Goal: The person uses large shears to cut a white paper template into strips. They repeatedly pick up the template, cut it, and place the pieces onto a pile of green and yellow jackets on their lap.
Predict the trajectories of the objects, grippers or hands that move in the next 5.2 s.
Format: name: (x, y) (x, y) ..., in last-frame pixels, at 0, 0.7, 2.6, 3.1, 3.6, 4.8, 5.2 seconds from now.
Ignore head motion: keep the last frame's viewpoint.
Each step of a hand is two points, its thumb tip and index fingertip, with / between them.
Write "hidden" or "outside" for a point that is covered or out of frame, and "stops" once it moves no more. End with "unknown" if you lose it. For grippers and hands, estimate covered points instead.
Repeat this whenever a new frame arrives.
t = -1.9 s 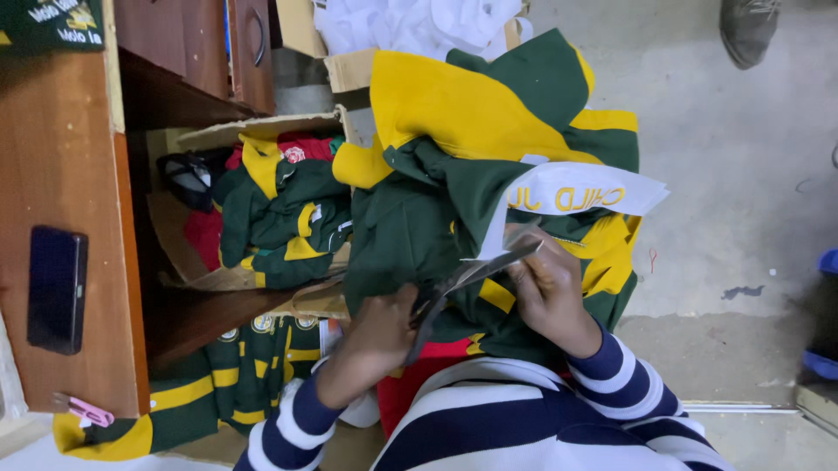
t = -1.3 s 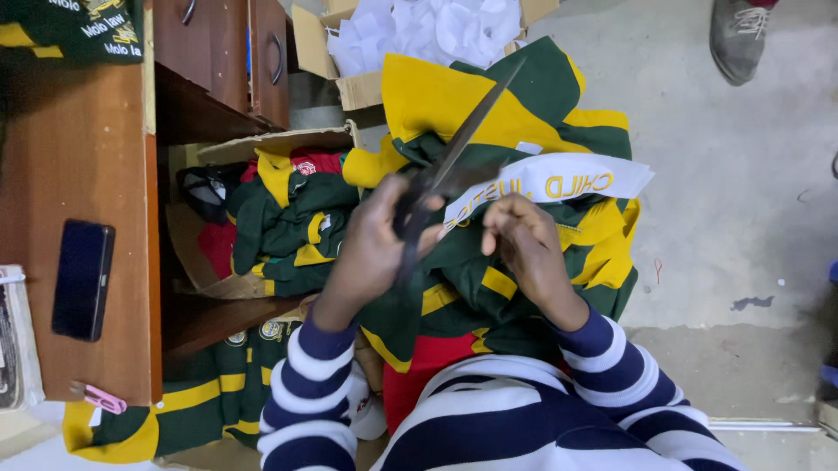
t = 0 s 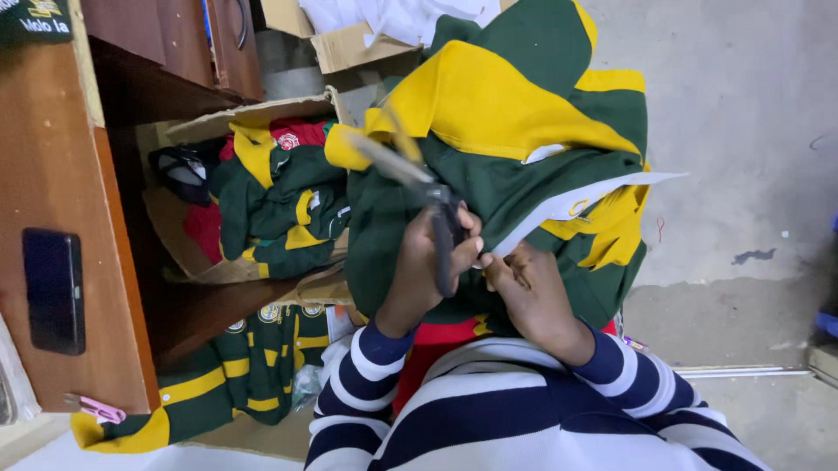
large black-handled shears: (429, 191) (398, 219) (311, 166) (354, 201) (344, 200) (513, 309) (533, 301)
green and yellow jacket: (504, 150) (505, 156) (471, 167) (470, 171) (449, 174) (476, 159) (481, 151)
long white backing strip: (576, 199) (574, 236) hidden outside hidden hidden hidden
left hand: (480, 246)/(467, 229) (478, 263)/(460, 246) (379, 228)/(371, 219) (411, 255)/(404, 243) (401, 252)/(393, 243) (508, 383)/(509, 379) (537, 364)/(536, 354)
right hand: (486, 260)/(490, 286) (479, 277)/(488, 305) unknown

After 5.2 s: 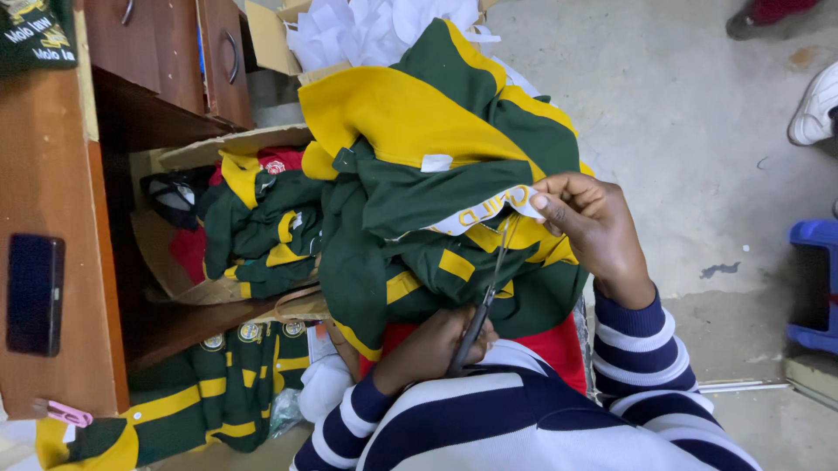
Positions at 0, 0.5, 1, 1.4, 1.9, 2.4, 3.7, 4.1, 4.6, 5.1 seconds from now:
large black-handled shears: (488, 296) (496, 279) (460, 246) (501, 170) outside (89, 200) (233, 164) (383, 175) (297, 204) (280, 219)
green and yellow jacket: (432, 157) (432, 161) (424, 164) (419, 141) (183, 142) (253, 189) (407, 94) (429, 101) (407, 121) (423, 102)
small white backing scrap: (536, 201) (527, 227) (502, 239) (541, 194) (526, 166) (428, 172) hidden hidden hidden hidden
square white backing sheet: hidden hidden hidden hidden hidden hidden (519, 82) (482, 135) (406, 207) (423, 191)
left hand: (492, 354)/(492, 346) (507, 331)/(491, 319) (493, 298)/(490, 287) (472, 201)/(451, 171) (73, 203)/(63, 214) (194, 205)/(180, 194) (310, 200)/(297, 187) (446, 214)/(431, 205) (374, 224)/(369, 202) (376, 239)/(365, 216)
right hand: (537, 207)/(532, 202) (528, 234)/(523, 213) (510, 245)/(502, 219) (543, 191)/(544, 174) (530, 160)/(532, 158) (425, 166)/(414, 168) (498, 77)/(456, 47) (557, 162)/(516, 121) (480, 185)/(436, 195) (510, 209)/(541, 181)

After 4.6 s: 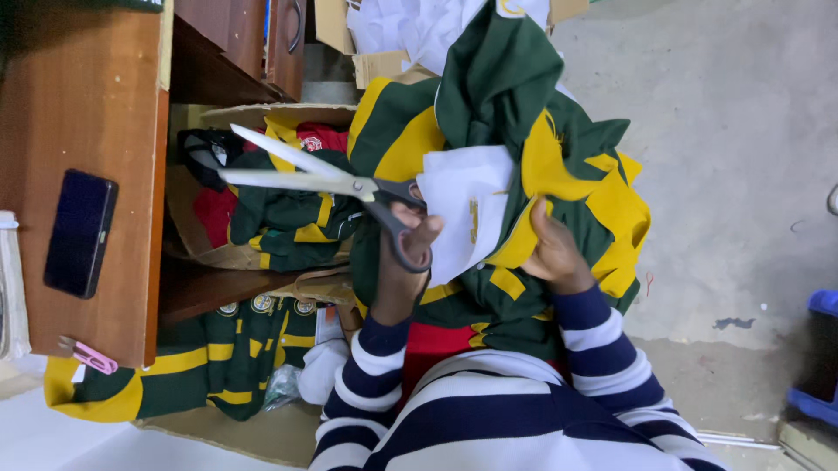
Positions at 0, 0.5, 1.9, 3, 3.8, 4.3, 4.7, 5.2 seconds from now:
large black-handled shears: (357, 187) (345, 200) (469, 323) (491, 271) (447, 271) (448, 306) (465, 305) (488, 273)
green and yellow jacket: (484, 124) (511, 109) (490, 138) (486, 133) (495, 137) (498, 127) stops
square white backing sheet: (465, 209) (491, 197) (552, 163) (535, 203) (537, 239) (615, 233) (616, 213) (595, 233)
left hand: (430, 221)/(428, 198) (436, 237)/(427, 211) (467, 383)/(465, 376) (498, 312)/(483, 316) (410, 314)/(399, 303) (407, 345)/(409, 336) (427, 342)/(430, 313) (458, 319)/(461, 275)
right hand: (544, 201)/(496, 202) (574, 231)/(613, 209) (562, 213)/(540, 190) (519, 258)/(510, 277) (568, 240)/(550, 220) (589, 250)/(589, 216) (602, 217)/(594, 186) (562, 247)/(563, 222)

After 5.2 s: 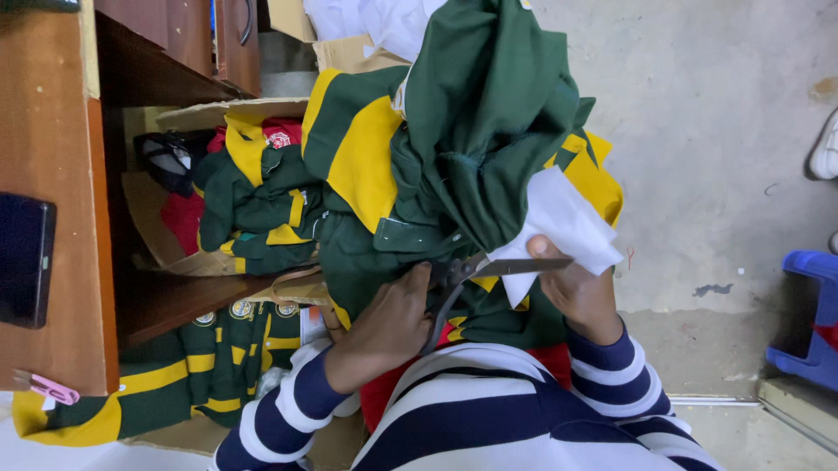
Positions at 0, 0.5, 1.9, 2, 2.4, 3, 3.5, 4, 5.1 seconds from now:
large black-handled shears: (461, 271) (465, 271) (443, 299) (442, 298) (432, 304) (442, 303) (446, 304) (447, 319) (445, 310)
green and yellow jacket: (458, 124) (453, 128) (455, 134) (452, 131) (452, 139) (446, 142) (454, 139) (452, 153) (457, 158)
square white backing sheet: (560, 229) (531, 251) (564, 230) (562, 227) (556, 238) (549, 236) (551, 262) (575, 269) (515, 299)
left hand: (433, 321)/(434, 275) (447, 323)/(434, 309) (406, 356)/(405, 323) (407, 354)/(405, 316) (407, 353)/(406, 320) (402, 354)/(414, 321) (404, 358)/(414, 326) (409, 369)/(415, 337) (391, 363)/(395, 357)
right hand: (528, 245)/(528, 219) (511, 264)/(513, 263) (567, 241)/(555, 225) (559, 251)/(557, 225) (542, 264)/(556, 284) (537, 270)/(551, 288) (518, 281)/(538, 261) (537, 301)/(544, 271) (519, 309)/(526, 279)

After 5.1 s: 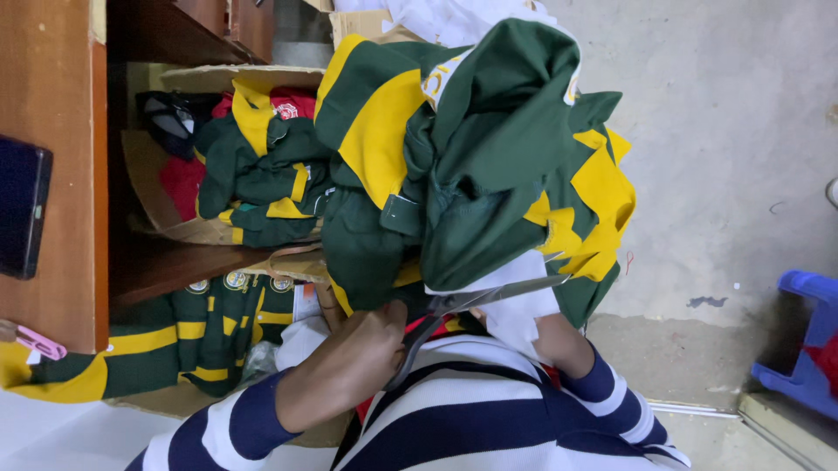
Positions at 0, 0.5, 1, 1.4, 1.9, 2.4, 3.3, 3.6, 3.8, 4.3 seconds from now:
large black-handled shears: (448, 304) (403, 298) (317, 216) (406, 98) (384, 273) (407, 286) (430, 272) (427, 244) (400, 132) (193, 82)
green and yellow jacket: (471, 150) (463, 157) (468, 155) (424, 153) (399, 144) (405, 145) (396, 142) (396, 137) (381, 120) (172, 82)
square white backing sheet: (517, 298) (515, 287) (520, 282) (507, 277) (507, 257) (502, 268) (498, 275) (499, 255) (492, 239) (584, 131)
left hand: (389, 352)/(394, 346) (356, 306)/(369, 295) (369, 310)/(357, 310) (417, 152)/(408, 141) (372, 325)/(369, 311) (374, 333)/(373, 326) (405, 318)/(403, 311) (410, 288)/(391, 275) (431, 196)/(373, 131) (150, 129)/(132, 98)
right hand: (520, 308)/(530, 279) (500, 309)/(491, 267) (479, 280)/(481, 278) (482, 277)/(480, 275) (488, 255)/(474, 248) (480, 270)/(474, 243) (462, 272)/(469, 281) (469, 262)/(478, 267) (460, 252)/(449, 227) (561, 125)/(547, 114)

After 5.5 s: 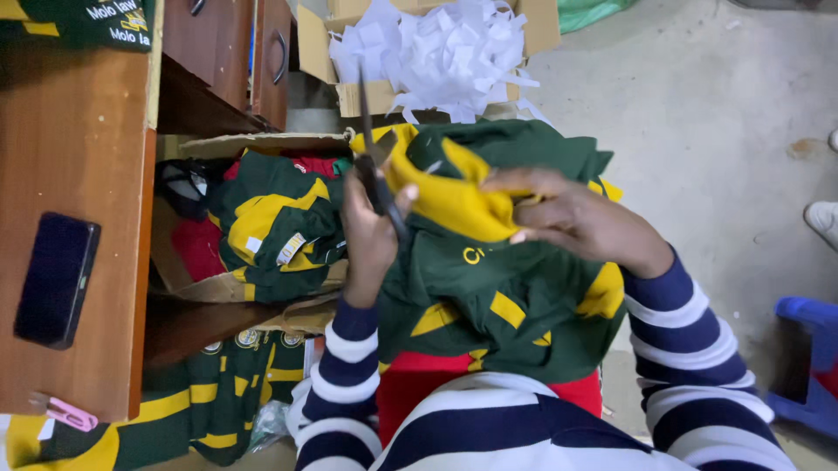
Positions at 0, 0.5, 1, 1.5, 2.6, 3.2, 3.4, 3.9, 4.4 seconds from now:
large black-handled shears: (371, 167) (434, 239) (369, 189) (357, 253) (440, 169) (365, 247) (400, 258) (386, 174) (479, 105)
green and yellow jacket: (484, 235) (483, 254) (477, 256) (497, 261) (490, 259) (507, 276) (514, 266) (494, 271) (518, 274)
white backing sheet with yellow lettering: hidden hidden (465, 246) (510, 249) (518, 200) (477, 258) (501, 256) (489, 274) (527, 271)
left hand: (420, 199)/(383, 170) (466, 274)/(452, 255) (406, 213)/(381, 203) (447, 260)/(425, 249) (447, 214)/(447, 204) (448, 285)/(444, 267) (480, 329)/(465, 295) (453, 243)/(438, 221) (503, 179)/(515, 160)
right hand: (508, 249)/(520, 231) (517, 282)/(516, 251) (520, 232)/(484, 227) (554, 264)/(518, 248) (545, 207)/(488, 208) (573, 255)/(591, 245) (565, 319)/(541, 290) (502, 345)/(533, 312) (504, 365)/(505, 346)

